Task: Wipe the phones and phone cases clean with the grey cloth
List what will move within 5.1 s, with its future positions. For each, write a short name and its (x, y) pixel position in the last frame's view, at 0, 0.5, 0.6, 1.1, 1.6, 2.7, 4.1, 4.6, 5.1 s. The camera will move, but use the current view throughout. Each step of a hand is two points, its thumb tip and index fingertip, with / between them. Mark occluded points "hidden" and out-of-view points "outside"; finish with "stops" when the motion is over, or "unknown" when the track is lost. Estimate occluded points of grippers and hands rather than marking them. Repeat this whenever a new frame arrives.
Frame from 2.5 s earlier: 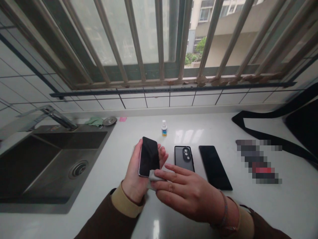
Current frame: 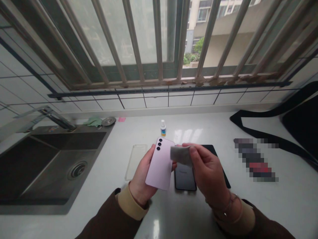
pink smartphone: (160, 164) (159, 159) (156, 159) (162, 168) (154, 161) (155, 168) (141, 154) (152, 153) (150, 157)
grey cloth: (181, 155) (158, 168) (153, 181) (176, 145) (159, 185) (170, 152) (161, 192) (161, 193) (163, 197)
left hand: (156, 146)/(172, 148) (155, 147)/(170, 150) (152, 145)/(167, 148) (159, 147)/(176, 151) (151, 144)/(167, 147) (158, 146)/(170, 147) (144, 151)/(134, 148) (154, 153)/(146, 149) (168, 147)/(157, 148)
right hand: (191, 150)/(183, 147) (165, 182)/(155, 185) (163, 196)/(154, 201) (184, 154)/(175, 146) (176, 189)/(163, 187) (177, 166)/(166, 159) (170, 192)/(161, 191) (169, 193)/(160, 192) (171, 194)/(162, 193)

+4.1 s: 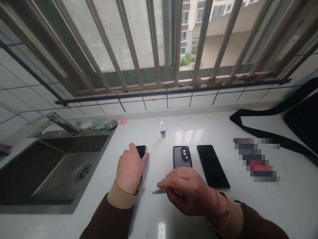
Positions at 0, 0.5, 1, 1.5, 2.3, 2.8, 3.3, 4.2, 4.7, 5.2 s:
pink smartphone: (141, 155) (151, 154) (149, 158) (145, 162) stops
grey cloth: (159, 191) (159, 192) (160, 195) (164, 192) (178, 155) (172, 147) (159, 174) (160, 170) (180, 139) (159, 169)
black-rimmed translucent phone case: (182, 160) (182, 160) (182, 160) (177, 156) (173, 165) (173, 170) (159, 158) (160, 159) (168, 165) (153, 155)
left hand: (145, 153)/(135, 150) (154, 154)/(146, 150) (167, 148)/(156, 149) (168, 151)/(169, 155) (162, 148)/(173, 145) (168, 151)/(180, 149) (150, 145)/(165, 143) (154, 145)/(168, 145) (162, 147)/(177, 149) (144, 144)/(159, 141)
right hand: (167, 191)/(158, 190) (167, 192)/(158, 191) (168, 193)/(159, 192) (171, 188)/(163, 186) (186, 147)/(180, 146) (176, 158)/(166, 153) (165, 183)/(157, 184) (166, 174)/(157, 175) (187, 145)/(180, 140) (165, 174)/(157, 171)

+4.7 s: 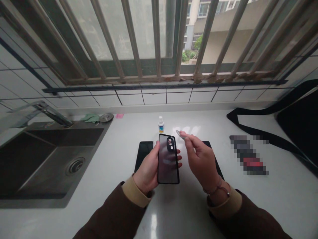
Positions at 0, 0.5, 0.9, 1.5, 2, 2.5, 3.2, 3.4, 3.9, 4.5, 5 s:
grey cloth: (180, 134) (158, 163) (173, 140) (160, 167) (174, 140) (160, 165) (159, 159) (158, 171) (180, 139) (182, 139) (180, 146)
black-rimmed translucent phone case: (168, 159) (152, 148) (157, 150) (156, 149) (170, 160) (157, 149) (161, 150) (160, 149) (178, 160) (176, 165) (171, 157)
left hand: (160, 142)/(175, 144) (142, 138)/(157, 136) (147, 138)/(161, 136) (145, 137)/(160, 136) (164, 142)/(174, 140) (148, 137)/(158, 136) (150, 137)/(166, 139) (146, 135)/(162, 137) (171, 151)/(183, 154) (168, 145)/(185, 157) (166, 143)/(172, 144)
right hand: (186, 140)/(179, 135) (164, 169)/(155, 165) (180, 147)/(173, 144) (165, 167)/(162, 172) (181, 149)/(170, 142) (165, 168)/(160, 172) (167, 167)/(158, 167) (167, 169)/(160, 172) (189, 145)/(181, 139) (188, 142)/(180, 138) (183, 144)/(176, 140)

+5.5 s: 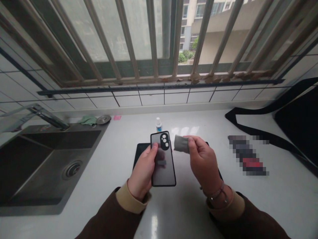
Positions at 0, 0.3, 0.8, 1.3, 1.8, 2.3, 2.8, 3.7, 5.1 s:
grey cloth: (181, 144) (177, 149) (160, 156) (157, 156) (149, 165) (175, 152) (153, 164) (181, 139) (161, 184)
black-rimmed translucent phone case: (163, 159) (165, 160) (144, 150) (144, 146) (141, 145) (153, 154) (146, 149) (167, 160) hidden
left hand: (160, 142)/(162, 147) (162, 144)/(165, 146) (135, 140)/(140, 139) (149, 141)/(146, 141) (140, 142)/(149, 149) (147, 143)/(155, 148) (138, 141)/(152, 144) (167, 153)/(171, 147) unknown
right hand: (189, 139)/(182, 140) (179, 147)/(172, 142) (167, 163)/(158, 155) (168, 175)/(155, 165) (162, 188)/(150, 182) (183, 147)/(177, 143) (165, 183)/(155, 183) (187, 139)/(179, 136) (162, 166)/(159, 172)

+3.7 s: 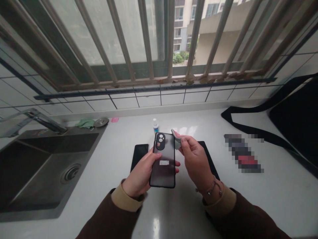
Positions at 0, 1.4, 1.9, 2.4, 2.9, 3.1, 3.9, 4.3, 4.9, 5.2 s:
grey cloth: (176, 139) (157, 184) (168, 141) (147, 177) (166, 143) (157, 154) (160, 152) (165, 180) (171, 157) (171, 158)
black-rimmed translucent phone case: (163, 160) hidden (166, 170) (150, 154) (162, 163) (155, 158) (156, 158) (140, 154) (164, 155) (165, 156)
right hand: (182, 139)/(175, 137) (158, 166)/(156, 173) (175, 149)/(167, 145) (157, 185)/(148, 190) (172, 149)/(164, 146) (162, 164)/(153, 164) (167, 158)/(157, 156) (166, 166)/(160, 172) (175, 146)/(170, 149) (172, 149)/(168, 154)

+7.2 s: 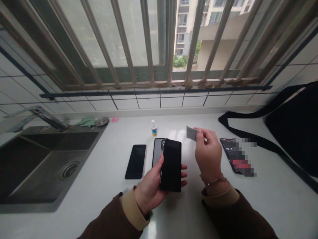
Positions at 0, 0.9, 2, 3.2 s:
grey cloth: (192, 133) (160, 147) (149, 167) (171, 155)
black smartphone: (171, 165) (164, 163) (151, 149) (149, 152)
left hand: (163, 154)/(181, 161) (159, 152)/(169, 148) (146, 143)/(161, 142) (146, 145)/(160, 143)
right hand: (197, 132)/(192, 131) (163, 156)/(156, 153) (158, 170)/(149, 167) (179, 146)/(170, 143)

